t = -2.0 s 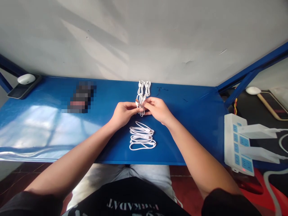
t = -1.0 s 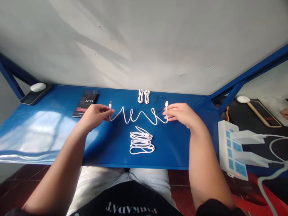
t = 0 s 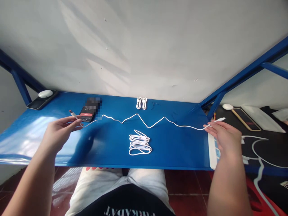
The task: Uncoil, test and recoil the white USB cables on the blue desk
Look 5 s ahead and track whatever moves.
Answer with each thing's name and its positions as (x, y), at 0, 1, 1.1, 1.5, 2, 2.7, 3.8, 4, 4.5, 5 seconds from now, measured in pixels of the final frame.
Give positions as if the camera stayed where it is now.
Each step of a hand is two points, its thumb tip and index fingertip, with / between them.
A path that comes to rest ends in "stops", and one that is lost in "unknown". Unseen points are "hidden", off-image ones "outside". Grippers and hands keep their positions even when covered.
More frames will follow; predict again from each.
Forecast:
white USB cable: (142, 121) (136, 115) (137, 115) (136, 115) (136, 115) (138, 115) (141, 109) (138, 111) (137, 110) (131, 113)
left hand: (84, 120)/(82, 119) (128, 116)/(127, 115) (130, 115)/(129, 115) (136, 115)/(135, 116) (132, 113)/(132, 114) (135, 109)/(139, 114) (129, 127)/(123, 122) (130, 123)/(125, 120) (136, 111)/(134, 110) (128, 104)/(138, 110)
right hand: (207, 123)/(212, 123) (148, 114)/(146, 113) (145, 116)/(143, 115) (135, 114)/(136, 117) (137, 115)/(138, 116) (139, 111)/(138, 109) (157, 102)/(156, 104) (151, 114)/(151, 115) (152, 110)/(150, 108) (132, 118)/(129, 117)

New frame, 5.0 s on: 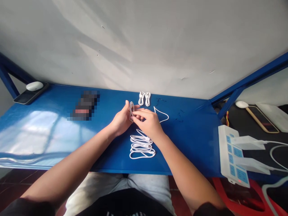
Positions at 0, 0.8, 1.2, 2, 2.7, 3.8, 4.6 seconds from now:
white USB cable: (132, 111) (131, 115) (137, 119) (133, 114) (137, 121) (122, 108) (126, 109)
left hand: (129, 99)/(140, 107) (129, 100)/(134, 108) (140, 109)/(143, 117) (135, 104)/(138, 108) (140, 108)/(146, 118) (126, 96)/(127, 98) (117, 98)/(128, 104)
right hand: (133, 116)/(130, 115) (146, 114)/(145, 110) (145, 113)/(144, 111) unknown

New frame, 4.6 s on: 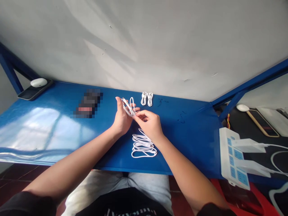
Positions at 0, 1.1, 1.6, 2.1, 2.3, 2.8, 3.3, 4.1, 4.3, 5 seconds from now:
white USB cable: (129, 107) (134, 111) (138, 111) (139, 107) (139, 107) (140, 106) (139, 106) (139, 107) (139, 108) (145, 115)
black twist tie: (183, 115) (182, 117) (169, 110) (143, 112) (140, 112) (142, 111) hidden hidden hidden hidden
left hand: (121, 96)/(132, 103) (137, 115)/(141, 111) (144, 116)/(146, 112) (145, 113)/(143, 115) (144, 114)/(143, 114) (144, 113)/(142, 105) (141, 106)/(144, 109) (138, 106)/(142, 111) (139, 103)/(142, 112) (147, 120)/(150, 107)
right hand: (134, 117)/(134, 117) (179, 117)/(181, 114) (168, 111)/(168, 106) (143, 110)/(144, 111) (140, 112)/(141, 112) (142, 110)/(144, 112) (145, 108)/(142, 107) (142, 111)/(142, 109) (142, 110)/(142, 108) (142, 117)/(142, 114)

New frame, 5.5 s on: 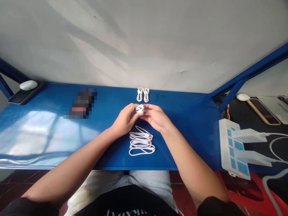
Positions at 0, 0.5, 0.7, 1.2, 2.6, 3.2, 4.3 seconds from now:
white USB cable: (140, 110) (134, 108) (135, 109) (133, 108) (136, 110) (135, 106) (132, 110)
left hand: (142, 114)/(142, 110) (139, 110)/(140, 104) (138, 110)/(139, 104) (137, 107)/(137, 104) (141, 114)/(139, 106) (139, 119)/(138, 102) (129, 97)/(133, 104)
right hand: (140, 111)/(141, 107) (140, 106)/(142, 104) (141, 106)/(141, 104) (137, 110)/(136, 109) (140, 108)/(141, 110) (140, 107)/(139, 107) (137, 111)/(135, 110)

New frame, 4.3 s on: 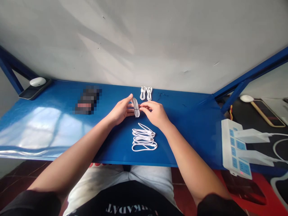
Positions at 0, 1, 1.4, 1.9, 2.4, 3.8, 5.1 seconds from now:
white USB cable: (136, 107) (139, 107) (138, 108) (138, 107) (136, 107) hidden (137, 91)
white USB cable: (144, 132) (144, 132) (144, 132) (144, 132) (144, 132) (144, 132) (137, 120)
left hand: (133, 94)/(136, 102) (142, 124)/(137, 92) (143, 121)/(140, 97) (142, 120)/(139, 94) (141, 107)/(136, 99) unknown
right hand: (140, 108)/(139, 107) (143, 106)/(141, 105) (142, 106)/(141, 106) (142, 106)/(141, 105) (141, 107)/(140, 106) (138, 122)/(143, 122) (147, 114)/(151, 118)

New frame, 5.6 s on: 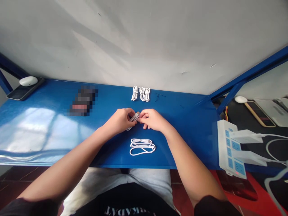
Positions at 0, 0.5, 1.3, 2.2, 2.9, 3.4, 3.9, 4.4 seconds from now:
white USB cable: (134, 119) (133, 113) (134, 106) (137, 108) (142, 109) (142, 101) (146, 93) (145, 107)
left hand: (137, 123)/(136, 118) (138, 111)/(132, 108) (133, 104)/(134, 101) (133, 105)/(128, 103) (126, 101)/(122, 99) (109, 90)/(106, 89) (93, 79)/(89, 81) (128, 103)/(125, 101)
right hand: (137, 120)/(139, 121) (138, 112)/(142, 104) (141, 104)/(140, 105) (143, 105)/(144, 103) (169, 92)/(169, 90) (205, 93)/(207, 88) (218, 92)/(222, 91) (170, 97)/(169, 95)

